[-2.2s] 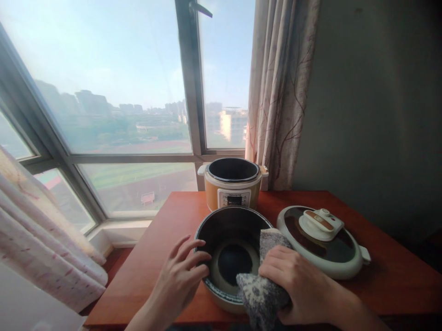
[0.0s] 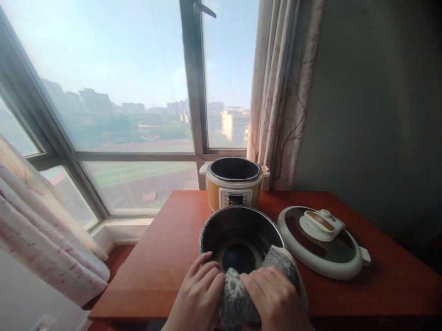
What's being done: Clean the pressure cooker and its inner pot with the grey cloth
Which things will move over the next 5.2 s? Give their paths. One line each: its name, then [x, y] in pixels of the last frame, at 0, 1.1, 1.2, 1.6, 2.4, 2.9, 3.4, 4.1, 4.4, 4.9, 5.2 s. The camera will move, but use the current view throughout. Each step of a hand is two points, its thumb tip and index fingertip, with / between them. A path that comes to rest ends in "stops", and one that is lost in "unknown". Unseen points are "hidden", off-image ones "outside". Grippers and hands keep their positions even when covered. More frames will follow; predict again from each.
black-lined inner pot: [241, 257] [239, 258] [242, 261] [240, 259] [234, 254] [239, 258] [232, 252] [235, 261] [233, 261] [231, 259] [228, 257]
grey patterned cloth: [254, 289] [255, 290] [252, 295] [249, 295] [259, 282] [253, 292] [265, 261] [252, 295] [249, 298] [268, 263] [265, 260]
left hand: [219, 288]/[230, 290] [213, 285]/[226, 285] [217, 295]/[231, 290] [205, 275]/[213, 286] [205, 273]/[215, 283] [213, 282]/[219, 297] [199, 261]/[201, 277] [215, 302]/[226, 312] [205, 294]/[214, 309] [203, 285]/[207, 300] [199, 275]/[199, 291]
right hand: [240, 311]/[238, 281] [244, 309]/[244, 286] [236, 309]/[236, 279] [239, 317]/[236, 286] [261, 307]/[256, 287] [249, 317]/[243, 292] [277, 282]/[263, 263] [247, 317]/[240, 288] [244, 327]/[235, 298] [290, 273]/[265, 271] [289, 265]/[254, 243]

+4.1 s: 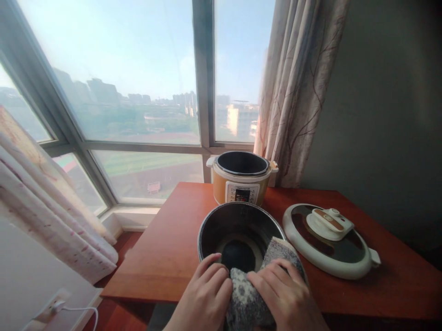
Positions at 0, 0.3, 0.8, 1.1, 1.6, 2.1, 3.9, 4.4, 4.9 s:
black-lined inner pot: [241, 254] [240, 254] [237, 251] [234, 249] [232, 245] [231, 245] [231, 246] [230, 245] [236, 246]
grey patterned cloth: [258, 287] [255, 290] [275, 257] [272, 255] [267, 256] [274, 257] hidden hidden hidden
left hand: [222, 292]/[232, 301] [212, 283]/[220, 298] [210, 274]/[214, 289] [206, 264]/[205, 280] [199, 246]/[201, 259] [209, 226]/[220, 224] unknown
right hand: [253, 308]/[246, 280] [250, 317]/[242, 289] [297, 268]/[272, 265] [296, 261]/[261, 237] [292, 260]/[276, 259] [294, 248]/[285, 238] [273, 228]/[269, 219] [273, 229]/[267, 220] [273, 223]/[271, 216]

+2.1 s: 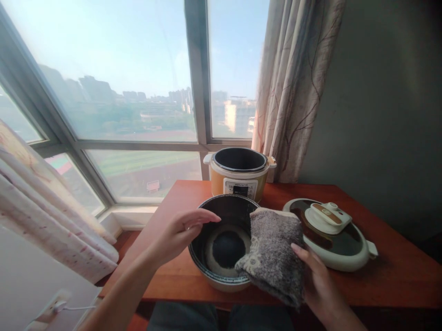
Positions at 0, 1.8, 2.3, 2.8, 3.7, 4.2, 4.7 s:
black-lined inner pot: [229, 243] [229, 243] [229, 242] [234, 243] [233, 244] [236, 247] [235, 253]
grey patterned cloth: [273, 253] hidden hidden hidden [258, 234] [243, 270] [266, 253]
right hand: [293, 243]/[283, 234] [272, 224]/[267, 215] [271, 225]/[265, 216] [271, 219]/[269, 212] [272, 219]/[270, 215] stops

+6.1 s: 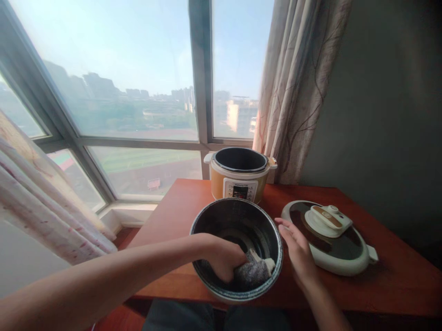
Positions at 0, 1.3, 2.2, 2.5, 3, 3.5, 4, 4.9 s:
grey patterned cloth: [253, 269] [250, 260] [256, 264] [258, 266] [266, 266] [264, 242] [254, 272] [255, 240]
left hand: [227, 281]/[234, 283] [225, 265]/[231, 274] unknown
right hand: [278, 224]/[274, 220] [278, 222]/[280, 213] [279, 220]/[278, 214] [278, 218]/[280, 212] [275, 217]/[277, 212] [276, 217]/[275, 212] [270, 211]/[269, 206] [280, 245]/[277, 234]

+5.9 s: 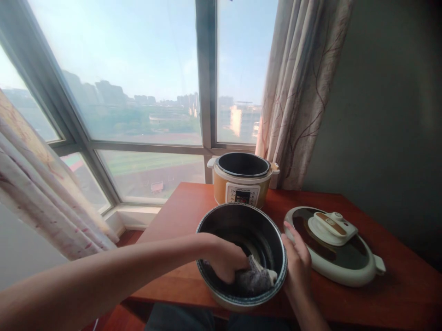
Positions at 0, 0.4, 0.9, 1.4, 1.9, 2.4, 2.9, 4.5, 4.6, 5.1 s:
grey patterned cloth: [261, 254] [260, 246] [272, 247] [248, 275] [256, 240] [266, 265] [248, 274] [244, 274] [248, 273] [264, 254]

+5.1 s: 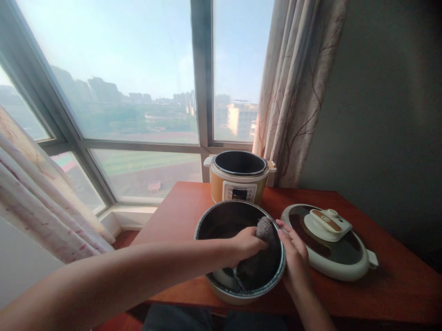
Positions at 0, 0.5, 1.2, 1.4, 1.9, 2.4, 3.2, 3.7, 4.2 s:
black-lined inner pot: [240, 252] [241, 254] [240, 254] [239, 250] [243, 249] [245, 253] [244, 251] stops
grey patterned cloth: [260, 252] [248, 278] [259, 254] [258, 242] [266, 263] [241, 274] [265, 240] [249, 272] [245, 231]
left hand: [269, 252]/[270, 242] [224, 280]/[235, 286] [267, 257]/[270, 251] [266, 242]/[268, 233] [239, 269]/[257, 273] [220, 260]/[231, 271] [267, 250]/[271, 233] [226, 272]/[234, 276] [238, 257]/[232, 248]
right hand: [278, 228]/[276, 221] [275, 222]/[276, 214] [283, 246]/[281, 235] [281, 245]/[279, 233] [281, 232]/[279, 223] [283, 232]/[281, 225] [284, 244]/[285, 232] [285, 228]/[286, 218] [280, 231]/[279, 219]

